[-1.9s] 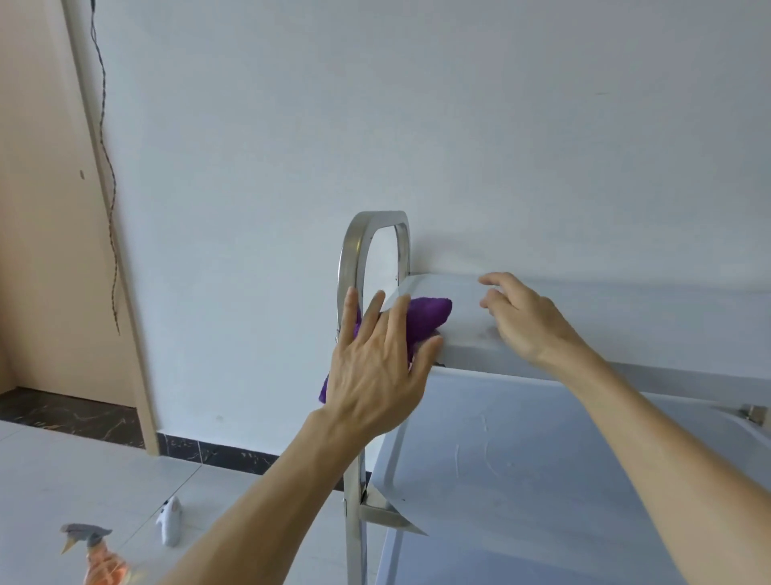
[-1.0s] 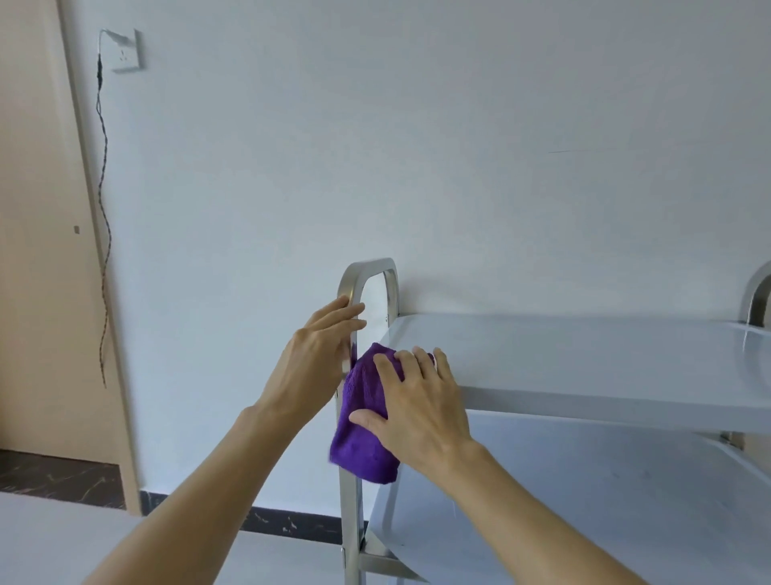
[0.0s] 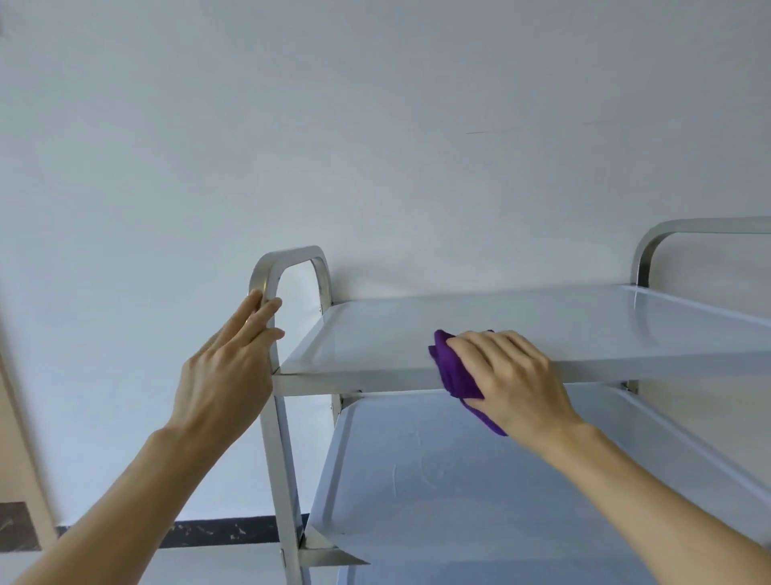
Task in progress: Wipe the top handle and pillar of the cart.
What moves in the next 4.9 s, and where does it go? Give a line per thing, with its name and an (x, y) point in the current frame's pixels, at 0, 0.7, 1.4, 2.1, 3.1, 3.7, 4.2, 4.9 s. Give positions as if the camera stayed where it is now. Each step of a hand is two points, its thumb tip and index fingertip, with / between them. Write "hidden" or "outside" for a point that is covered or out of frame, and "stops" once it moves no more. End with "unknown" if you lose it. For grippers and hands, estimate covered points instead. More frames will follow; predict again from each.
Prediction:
purple cleaning cloth: (460, 374) (579, 372) (644, 379) (546, 375) (631, 334) (638, 331) (654, 391) (634, 415)
left hand: (249, 359)/(278, 347) (488, 336)/(485, 355) (437, 355)/(446, 353) (425, 346)/(439, 339) (472, 330)/(457, 358) (465, 327)/(447, 353) (582, 345)/(568, 353) (578, 354)/(550, 357)
right hand: (474, 377)/(462, 344) (584, 376)/(578, 343) (624, 366)/(640, 354) (553, 378)/(550, 347) (626, 298)/(680, 272) (634, 311)/(667, 295) (638, 389)/(677, 362) (613, 386)/(660, 375)

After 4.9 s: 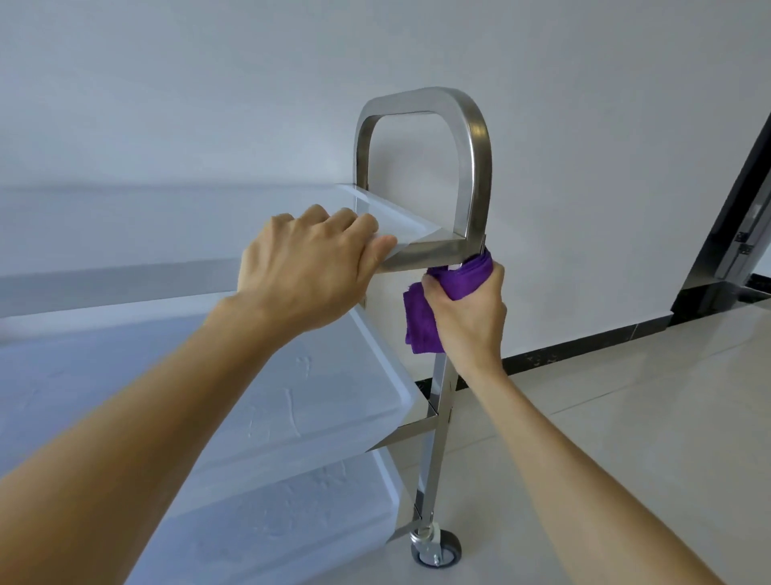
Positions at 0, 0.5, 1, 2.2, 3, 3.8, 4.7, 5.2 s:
purple cleaning cloth: (438, 302) (432, 389) (431, 396) (352, 439) (257, 507) (243, 486) (30, 556) (133, 544)
left hand: (380, 232)/(357, 241) (358, 355)/(368, 322) (298, 458)/(306, 453) (148, 539)/(172, 474) (215, 518)/(245, 464) (242, 519)/(241, 453) (19, 579)/(40, 507) (119, 567)/(138, 506)
right hand: (422, 273)/(464, 259) (420, 382)/(443, 365) (415, 385)/(441, 370) (368, 460)/(347, 407) (241, 563)/(259, 416) (375, 461)/(344, 432) (273, 475)/(240, 424) (345, 481)/(318, 424)

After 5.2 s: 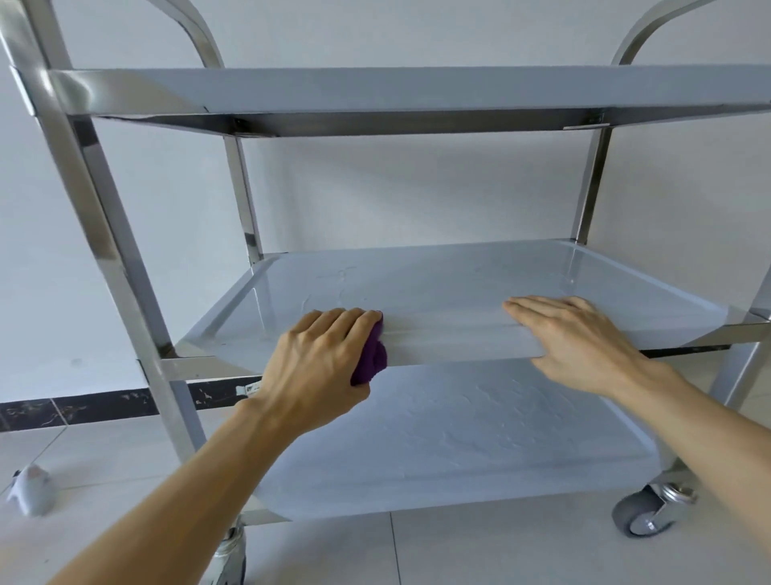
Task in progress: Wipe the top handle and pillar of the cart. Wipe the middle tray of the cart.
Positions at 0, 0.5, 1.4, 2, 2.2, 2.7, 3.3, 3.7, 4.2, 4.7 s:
purple cleaning cloth: (369, 352) (450, 352) (325, 383) (334, 364) (363, 336) (351, 288) (328, 320) (302, 361) (237, 343) (377, 358)
three-tier steel cart: (440, 296) (462, 297) (470, 304) stops
left hand: (360, 366)/(370, 325) (441, 358)/(453, 318) (331, 312)/(332, 328) (335, 317)/(333, 302) (357, 279)/(352, 265) (295, 237)/(282, 232) (389, 314)/(370, 327) (308, 329)/(335, 342) (254, 318)/(247, 304) (427, 343)/(427, 309)
right hand: (533, 354)/(505, 298) (572, 367)/(524, 314) (432, 371)/(442, 308) (419, 365)/(420, 306) (386, 354)/(384, 284) (397, 297)/(391, 284) (470, 315)/(464, 323) (474, 339)/(468, 346) (497, 318)/(492, 327) (494, 317)/(488, 320)

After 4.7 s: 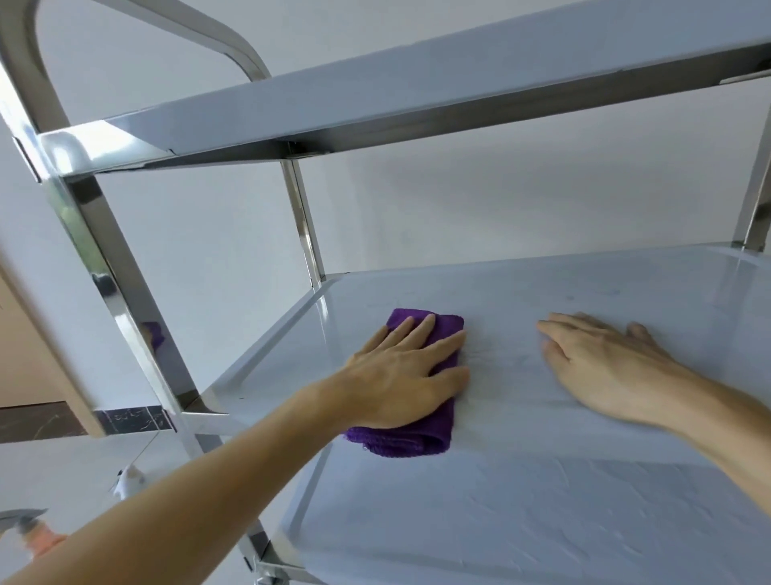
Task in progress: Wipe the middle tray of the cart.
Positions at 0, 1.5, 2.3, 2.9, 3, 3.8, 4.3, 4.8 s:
purple cleaning cloth: (412, 384) (453, 297) (500, 304) (450, 322) (439, 350) (509, 372) (690, 351) outside
left hand: (463, 370)/(466, 328) (484, 284)/(487, 264) (338, 290)/(365, 276) (345, 333)/(363, 314) (351, 331)/(369, 314) (434, 330)/(449, 324) (492, 328)/(509, 311) (528, 343)/(536, 324)
right hand: (546, 335)/(541, 337) (519, 353)/(509, 315) (544, 325)/(527, 313) (421, 315)/(439, 303) (405, 344)/(414, 316) (483, 356)/(473, 323) (664, 329)/(644, 307) outside

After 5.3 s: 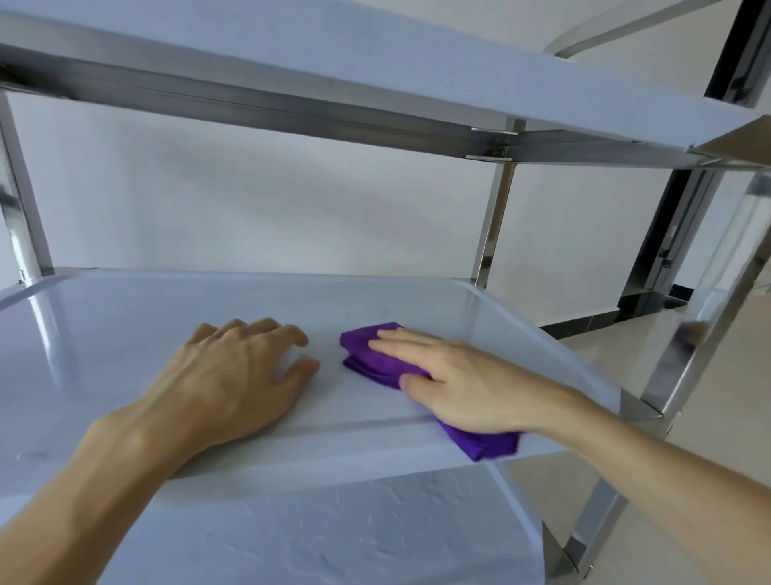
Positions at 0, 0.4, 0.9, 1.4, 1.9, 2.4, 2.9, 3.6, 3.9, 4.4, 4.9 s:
purple cleaning cloth: (416, 384) (465, 320) (434, 325) (253, 296) (487, 301) (510, 389) (496, 379) (764, 284) (634, 357) (607, 439) (580, 458)
left hand: (320, 353)/(312, 339) (299, 359)/(288, 373) (292, 357)/(293, 359) (290, 354)/(293, 336) (297, 344)/(310, 320) (310, 330)/(324, 322) (433, 401)/(435, 350) (478, 404)/(462, 371) (462, 399)/(451, 367) (465, 392)/(457, 360) (468, 390)/(460, 358)
right hand: (408, 366)/(370, 332) (456, 306)/(438, 295) (427, 318)/(395, 297) (239, 288)/(218, 273) (481, 290)/(470, 277) (492, 378)/(456, 350) (501, 367)/(471, 346) outside (631, 361)/(653, 325) (621, 431)/(640, 381) (571, 419)/(616, 405)

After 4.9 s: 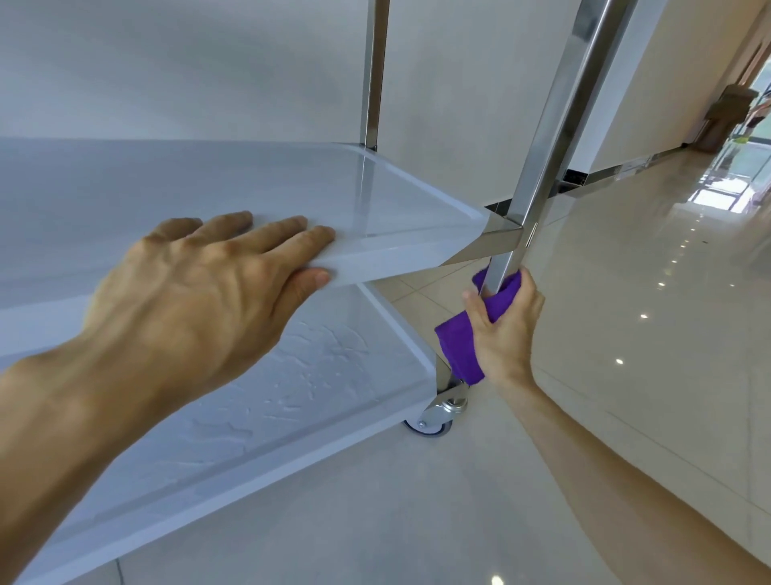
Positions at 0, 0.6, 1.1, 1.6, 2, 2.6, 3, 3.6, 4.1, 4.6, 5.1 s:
purple cleaning cloth: (473, 330) (467, 354) (448, 409) (393, 369) (278, 428) (334, 366) (341, 375) (258, 369) (313, 311) (254, 458) (292, 469)
left hand: (319, 267)/(316, 230) (316, 262)/(308, 226) (247, 411)/(265, 391) (160, 440)/(160, 428) (147, 453)/(156, 430) (165, 483)/(169, 452) (172, 458)/(171, 430) (171, 458)/(171, 431) (175, 455)/(174, 427) (167, 460)/(168, 435) (310, 439)/(270, 425)
right hand: (465, 294)/(509, 272) (464, 316)/(482, 298) (444, 386)/(432, 343) (371, 360)/(366, 335) (246, 447)/(227, 413) (298, 359)/(291, 333) (338, 371)/(311, 355) (255, 367)/(225, 357) (299, 297)/(293, 288) (228, 451)/(202, 424) (348, 395)/(331, 381)

